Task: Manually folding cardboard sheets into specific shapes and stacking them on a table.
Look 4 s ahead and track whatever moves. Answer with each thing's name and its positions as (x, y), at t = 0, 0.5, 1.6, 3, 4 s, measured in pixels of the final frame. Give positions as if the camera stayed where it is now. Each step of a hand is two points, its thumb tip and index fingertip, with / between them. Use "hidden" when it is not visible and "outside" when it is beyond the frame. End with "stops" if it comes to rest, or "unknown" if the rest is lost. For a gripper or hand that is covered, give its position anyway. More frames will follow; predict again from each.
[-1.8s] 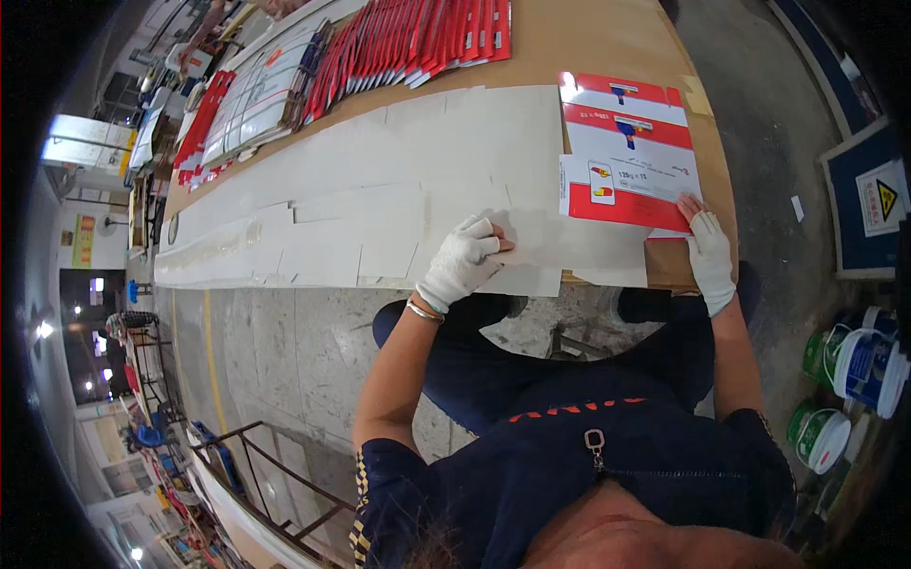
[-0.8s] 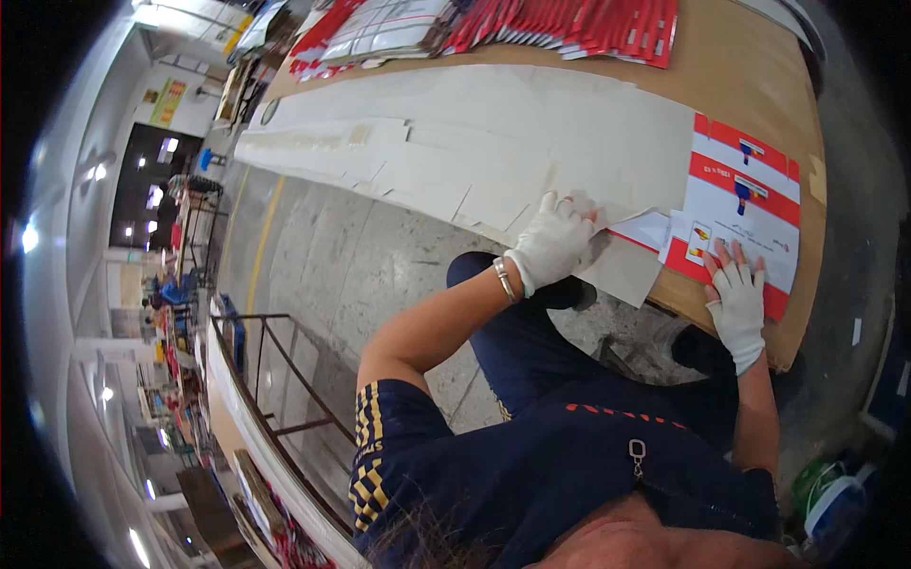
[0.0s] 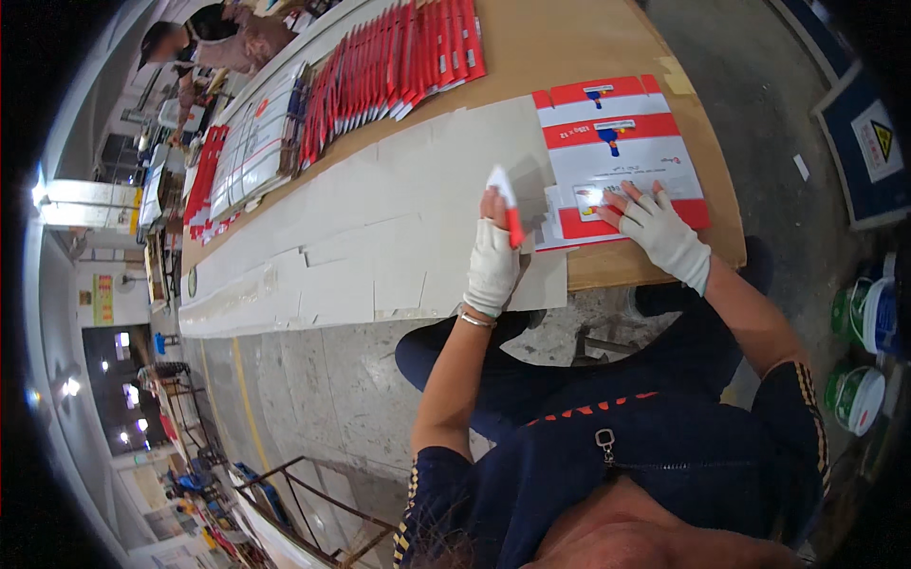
red and white cardboard carton: (615, 164) (613, 170) (635, 188) (487, 38) (487, 38)
red and white cardboard carton: hidden hidden (490, 176) (572, 189) (658, 203)
left hand: (524, 241)/(502, 194) (553, 250)/(545, 206) (575, 203)/(577, 196) (560, 308)/(546, 257) (626, 263)/(624, 221)
right hand: (631, 229)/(603, 209) (621, 236)/(596, 215) (645, 306)/(632, 290) (658, 243)/(642, 232) (728, 261)/(764, 245)

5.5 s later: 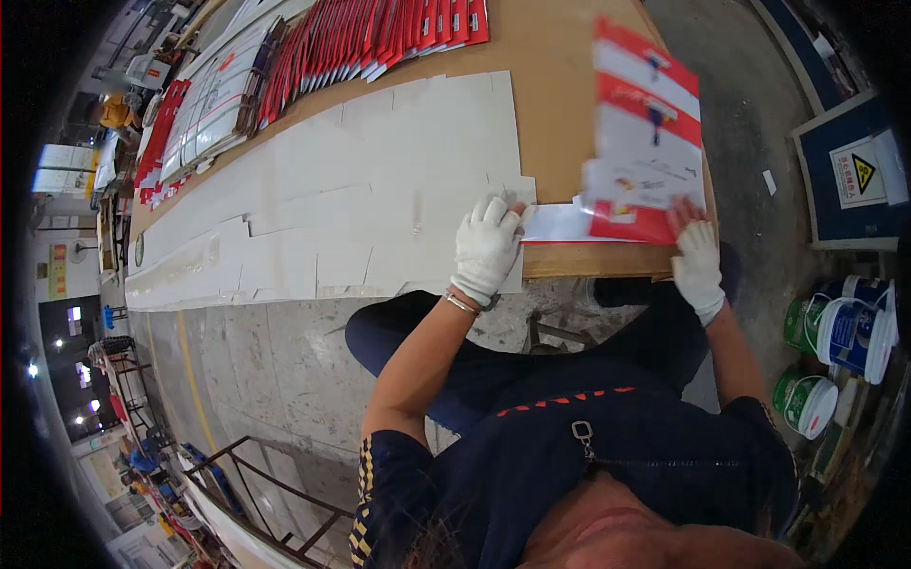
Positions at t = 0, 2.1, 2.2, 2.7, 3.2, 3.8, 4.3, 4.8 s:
red and white cardboard carton: (641, 154) (634, 171) (635, 172) (629, 173) (629, 97) (452, 4) (493, 9) (493, 9)
red and white cardboard carton: (463, 164) (463, 164) (463, 164) (463, 164) (463, 164) (426, 165) (582, 190) (646, 199)
left hand: (518, 232)/(518, 205) (544, 247)/(546, 195) (546, 248)/(548, 196) (561, 190)/(545, 155) (559, 288)/(527, 225) (512, 280)/(508, 260) (516, 284)/(514, 235) (575, 261)/(581, 248)
right hand: (681, 249)/(669, 205) (614, 255)/(596, 229) (615, 261)/(597, 234) (619, 285)/(613, 260) (724, 156)/(714, 128) (489, 45)/(483, 37) (696, 251)/(685, 240) (715, 277)/(723, 259)

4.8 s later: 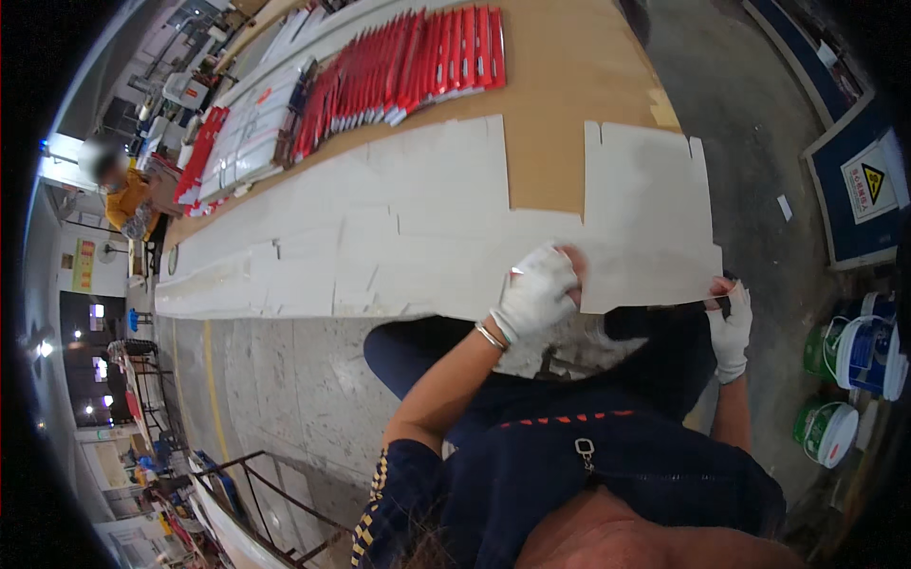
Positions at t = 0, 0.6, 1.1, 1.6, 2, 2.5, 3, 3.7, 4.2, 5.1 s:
red and white cardboard carton: (633, 228) (684, 257) (618, 204) (620, 200) (613, 199) (659, 222) (663, 225) (669, 226) (668, 221) (550, 47)
left hand: (571, 290)/(577, 277) (641, 322)/(655, 266) (600, 309)/(614, 277) (495, 286)/(502, 278) (526, 266)/(519, 236) (498, 291)/(497, 230) (535, 242)/(515, 217) (580, 288)/(589, 244) (603, 249)/(591, 202) (507, 318)/(507, 274)
right hand: (711, 301)/(718, 283) (650, 312)/(649, 293) (673, 271)/(671, 240) (682, 267)/(672, 234) (656, 277)/(643, 237) (645, 318)/(644, 277) (652, 308)/(642, 278) (649, 307)/(631, 282) (645, 322)/(634, 287) (567, 62)/(566, 59)

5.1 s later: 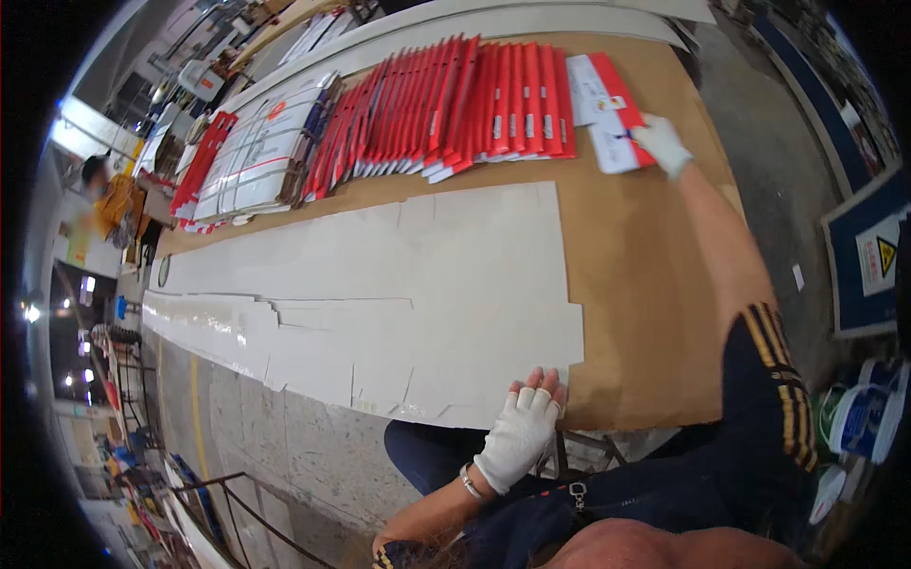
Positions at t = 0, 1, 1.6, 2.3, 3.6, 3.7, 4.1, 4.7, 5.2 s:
red and white cardboard carton: (609, 111) (571, 107) stops
red and white cardboard carton: (498, 292) (486, 324) (485, 335) (692, 382) (758, 389) (792, 377) (691, 344) (728, 382) (724, 370)
left hand: (542, 426)/(548, 384) (431, 367)/(414, 345) (431, 379)/(411, 349) (564, 391)/(577, 369) (672, 437)/(697, 384) (667, 436)/(690, 379) (604, 422)/(618, 399) (580, 368)/(583, 357) (575, 427)/(598, 369)
right hand: (625, 132)/(622, 126) (568, 394)/(539, 350) (552, 387)/(526, 377) (724, 444)/(726, 427) (708, 414)/(703, 406) (727, 406)/(726, 401) (717, 384)/(717, 359) (743, 386)/(756, 351) (680, 426)/(684, 390)

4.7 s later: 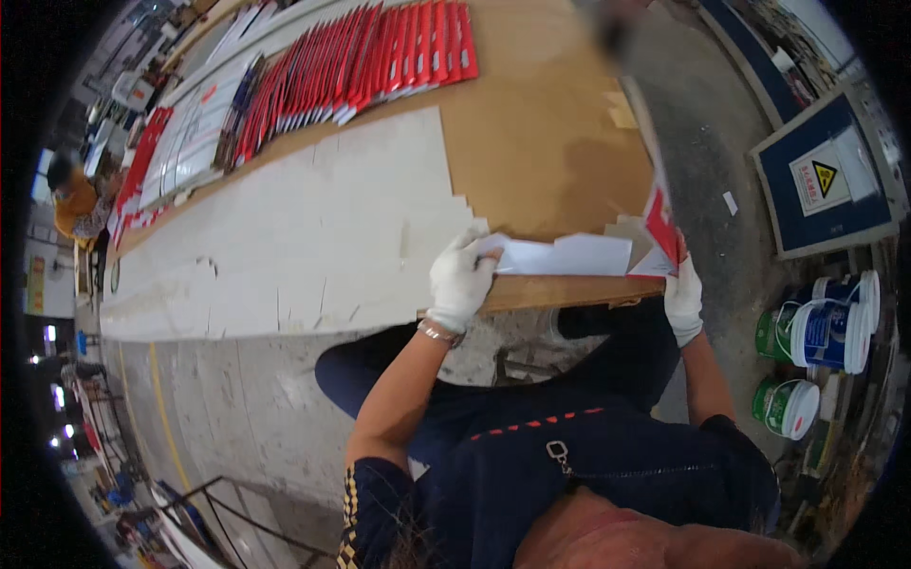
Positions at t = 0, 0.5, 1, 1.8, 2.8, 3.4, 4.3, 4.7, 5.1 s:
red and white cardboard carton: (633, 245) (616, 225) (615, 224) (625, 230) (619, 233) (562, 122) (474, 42) stops
red and white cardboard carton: (406, 206) (406, 206) (406, 206) (406, 206) (406, 206) (406, 206) (379, 223) (414, 243) (587, 220)
left hand: (492, 267)/(494, 256) (497, 324)/(503, 257) (473, 263)/(402, 236) (533, 294)/(546, 244) (566, 233)/(558, 220) (478, 323)/(464, 273) (477, 296)/(474, 279) (498, 313)/(494, 273) (428, 278)/(438, 243)
right hand: (670, 277)/(674, 237) (610, 319)/(603, 278) (603, 317)/(600, 277) (603, 300)/(583, 275) (601, 353)/(596, 331) (650, 153)/(644, 132) (439, 222)/(414, 192) (536, 274)/(513, 262) (680, 280)/(673, 271)

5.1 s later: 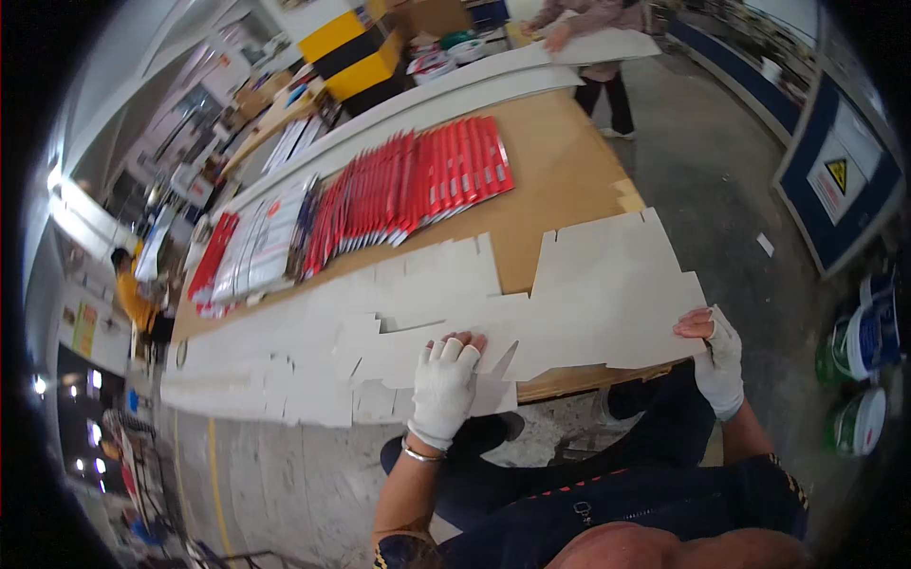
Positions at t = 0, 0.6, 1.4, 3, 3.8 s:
red and white cardboard carton: (598, 306) (638, 318) (643, 302) (642, 282) (652, 298)
left hand: (477, 370)/(484, 340) (531, 379)/(528, 373) (612, 355)/(606, 328) (540, 365)/(542, 354) (550, 401)/(557, 349)
right hand: (695, 340)/(684, 334) (700, 385)/(699, 375) (712, 354)/(743, 336) (697, 335)/(689, 305) (642, 384)/(635, 353)

